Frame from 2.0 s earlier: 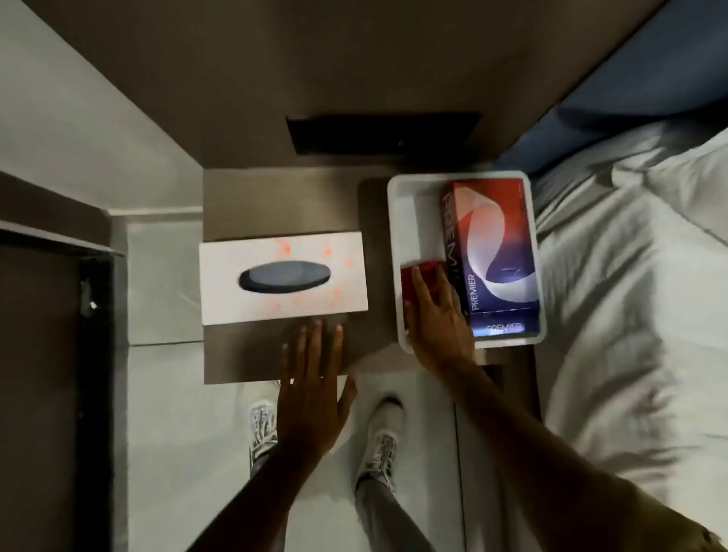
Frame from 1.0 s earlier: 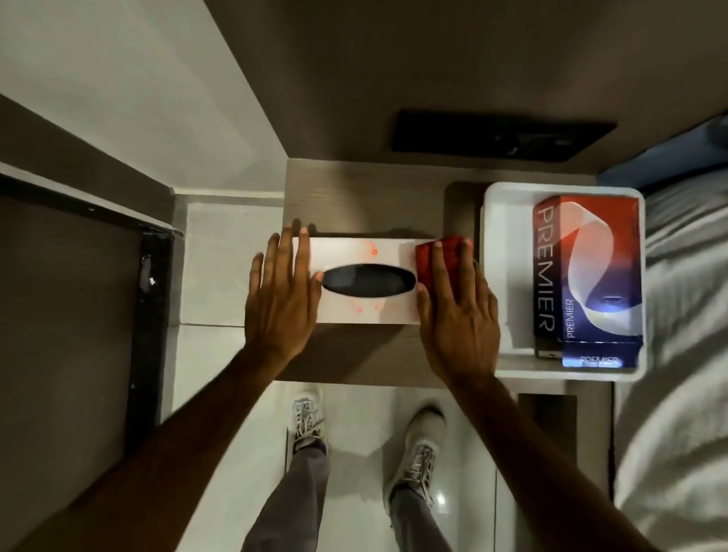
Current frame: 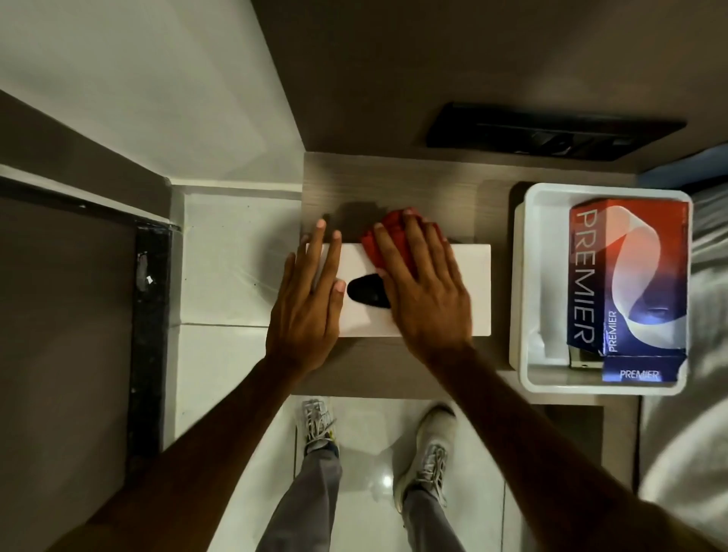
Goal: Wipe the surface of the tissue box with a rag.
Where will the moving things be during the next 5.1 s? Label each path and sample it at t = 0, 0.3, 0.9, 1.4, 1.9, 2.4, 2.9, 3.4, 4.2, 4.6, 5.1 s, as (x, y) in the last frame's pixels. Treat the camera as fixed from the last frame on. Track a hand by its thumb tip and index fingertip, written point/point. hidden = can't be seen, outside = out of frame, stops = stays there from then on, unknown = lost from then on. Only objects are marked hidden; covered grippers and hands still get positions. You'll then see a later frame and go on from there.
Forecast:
red rag: (400, 239) (371, 242) (436, 233) (481, 256) (437, 305) (434, 305) (435, 304) (457, 303) (418, 291) (351, 281) (352, 298)
white tissue box cover with oval slot: (398, 289) (403, 289) (396, 289) (397, 289) (396, 289) (396, 290) (397, 290) (430, 290) stops
left hand: (337, 279)/(333, 235) (333, 285)/(313, 245) (325, 281)/(310, 241) (327, 280)/(308, 239) (327, 281)/(311, 241) (328, 279)/(312, 239) (327, 280)/(306, 239) (358, 279)/(340, 239) (321, 310)/(296, 276) (327, 314)/(300, 279) (330, 316)/(301, 278)
right hand: (377, 286)/(392, 231) (336, 274)/(356, 227) (410, 272)/(430, 218) (459, 278)/(489, 237) (435, 353)/(437, 297) (429, 354)/(434, 298) (420, 338)/(436, 290) (444, 341)/(449, 292) (407, 330)/(419, 279) (341, 331)/(340, 273) (348, 353)/(332, 293)

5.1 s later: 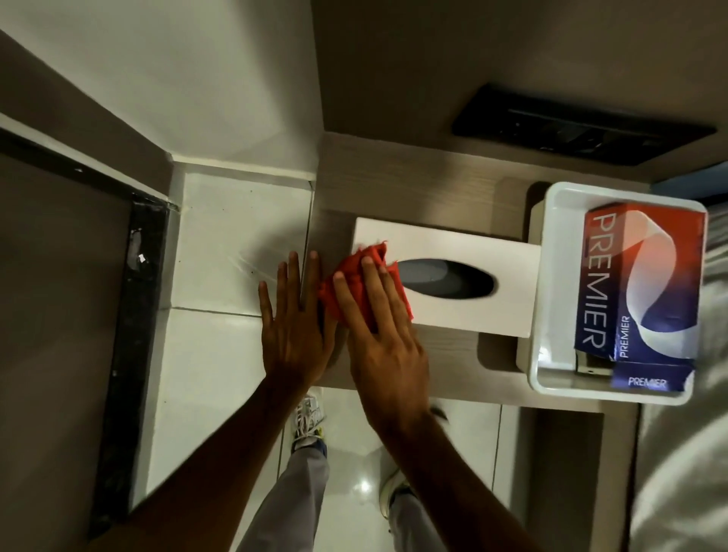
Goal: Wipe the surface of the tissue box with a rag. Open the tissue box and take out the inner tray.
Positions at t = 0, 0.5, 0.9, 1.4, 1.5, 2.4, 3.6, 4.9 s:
red rag: (364, 285) (420, 234) (469, 235) (460, 288) (445, 284) (561, 314) (559, 335) (559, 335)
white tissue box cover with oval slot: (445, 278) (449, 279) (447, 279) (449, 279) (450, 278) (454, 281) (419, 272) (404, 370)
left hand: (336, 305)/(309, 262) (378, 255)/(359, 211) (374, 256)/(360, 212) (372, 255)/(358, 215) (371, 255)/(359, 215) (377, 255)/(360, 213) (382, 258)/(322, 235) (364, 360)/(312, 332)
right hand: (355, 342)/(345, 277) (403, 283)/(411, 218) (438, 280)/(467, 214) (446, 329)/(470, 272) (440, 338)/(452, 275) (568, 339)/(598, 315) (463, 275)/(502, 279) (451, 367)/(490, 353)

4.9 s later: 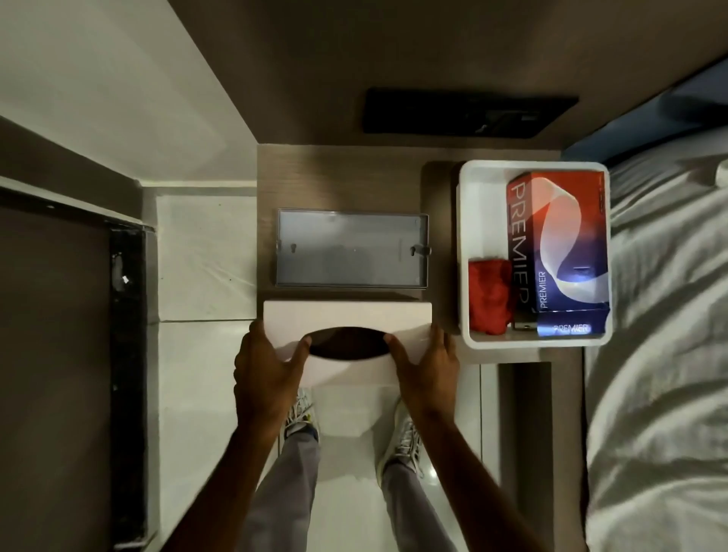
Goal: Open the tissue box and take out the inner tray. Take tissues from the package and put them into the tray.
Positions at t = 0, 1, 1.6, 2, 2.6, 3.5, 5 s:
red and blue Premier tissue package: (559, 252) (572, 239) (610, 243) (607, 249) (625, 250) (561, 245) (561, 245)
stack of white tissues: hidden hidden hidden (652, 260) (614, 267) outside (355, 243)
left hand: (311, 338)/(267, 321) (526, 343)/(514, 315) (637, 262)/(614, 220) (605, 264)/(624, 203) (612, 258)/(631, 214) (516, 316)/(518, 295) (275, 281)/(257, 264)
right hand: (389, 335)/(428, 319) (591, 312)/(585, 310) (673, 254)/(677, 217) outside (618, 296)/(606, 262) outside (423, 284)/(439, 274)

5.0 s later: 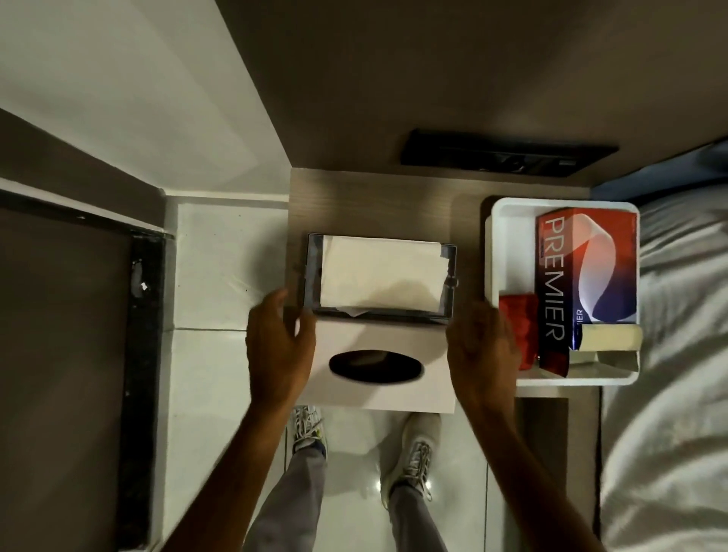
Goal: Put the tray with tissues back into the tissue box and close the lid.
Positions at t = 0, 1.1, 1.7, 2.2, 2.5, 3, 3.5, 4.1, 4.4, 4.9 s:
white tissue box cover with oval slot: (375, 365) (385, 270) (384, 271) (384, 272) (388, 269) (379, 378) stops
stack of white tissues: (381, 274) (381, 274) (381, 274) (381, 274) (381, 274) (381, 274) (381, 274) (384, 276) (388, 255) (391, 272)
left hand: (307, 310)/(289, 291) (347, 263)/(302, 247) (350, 266)/(307, 253) (348, 266)/(302, 251) (348, 261)/(300, 245) (342, 372)/(296, 354) (332, 299)/(316, 280) (354, 256)/(335, 259) (351, 252)/(329, 234) (346, 257)/(331, 240)
right hand: (453, 321)/(468, 310) (429, 266)/(473, 268) (427, 266)/(474, 265) (425, 266)/(469, 262) (432, 264)/(474, 259) (418, 375)/(453, 362) (427, 308)/(440, 297) (415, 267)/(442, 262) (425, 259)/(442, 245) (432, 267)/(440, 255)

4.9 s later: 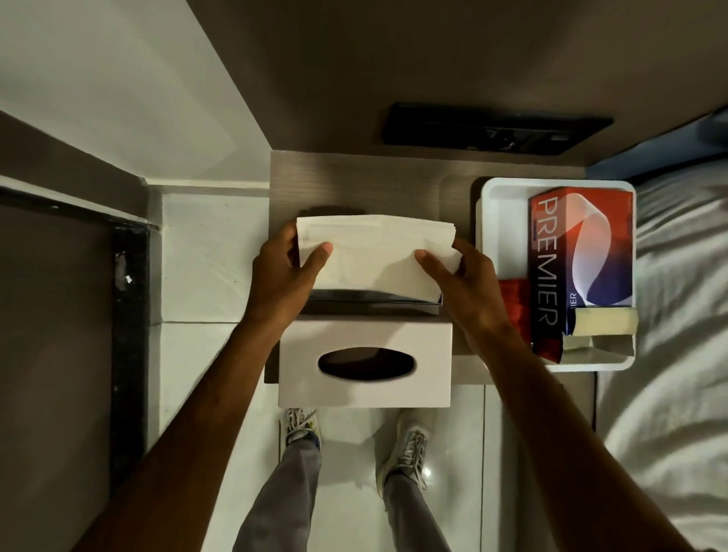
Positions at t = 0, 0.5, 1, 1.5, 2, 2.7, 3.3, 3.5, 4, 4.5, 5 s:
white tissue box cover with oval slot: (366, 363) (366, 363) (366, 363) (366, 363) (366, 363) (366, 363) (360, 356) (369, 293) (366, 261) (360, 255) (361, 251)
stack of white tissues: (374, 256) (366, 273) (366, 275) (369, 250) (365, 257) (361, 263) (367, 272) stops
left hand: (328, 242)/(312, 224) (316, 267)/(303, 254) (339, 273)/(303, 255) (334, 249)/(312, 238) (315, 237)/(307, 247) (330, 284)/(328, 261) (318, 352)/(273, 331) (323, 286)/(276, 270) (326, 252)/(279, 239) (319, 247)/(273, 234) (319, 242)/(270, 229)
right hand: (418, 250)/(427, 238) (403, 258)/(425, 246) (393, 276)/(433, 264) (402, 250)/(427, 238) (410, 246)/(423, 248) (402, 277)/(412, 251) (406, 358)/(455, 340) (416, 293)/(465, 282) (411, 259)/(462, 254) (404, 254)/(466, 246) (404, 248)/(450, 242)

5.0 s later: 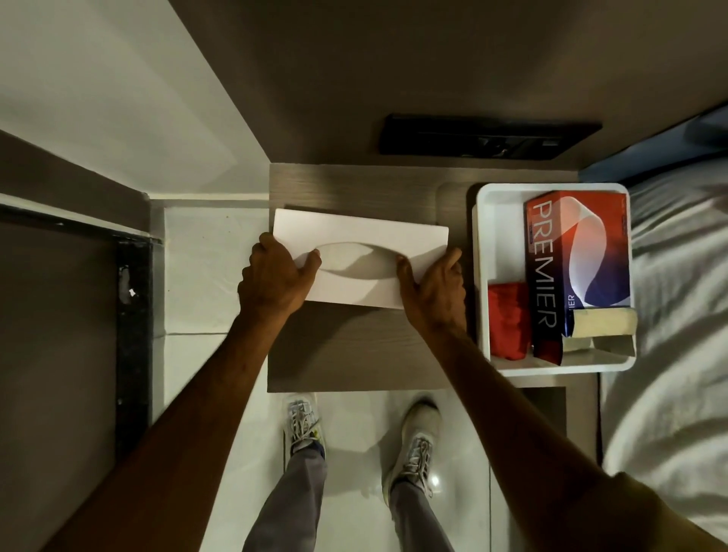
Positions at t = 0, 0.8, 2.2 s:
white tissue box cover with oval slot: (359, 259) (364, 281) (366, 289)
stack of white tissues: (359, 262) (359, 262) (351, 303)
left hand: (318, 252)/(270, 240) (321, 277)/(282, 271) (313, 288)/(278, 265)
right hand: (402, 255)/(448, 248) (402, 268)/(461, 253) (384, 297)/(388, 285)

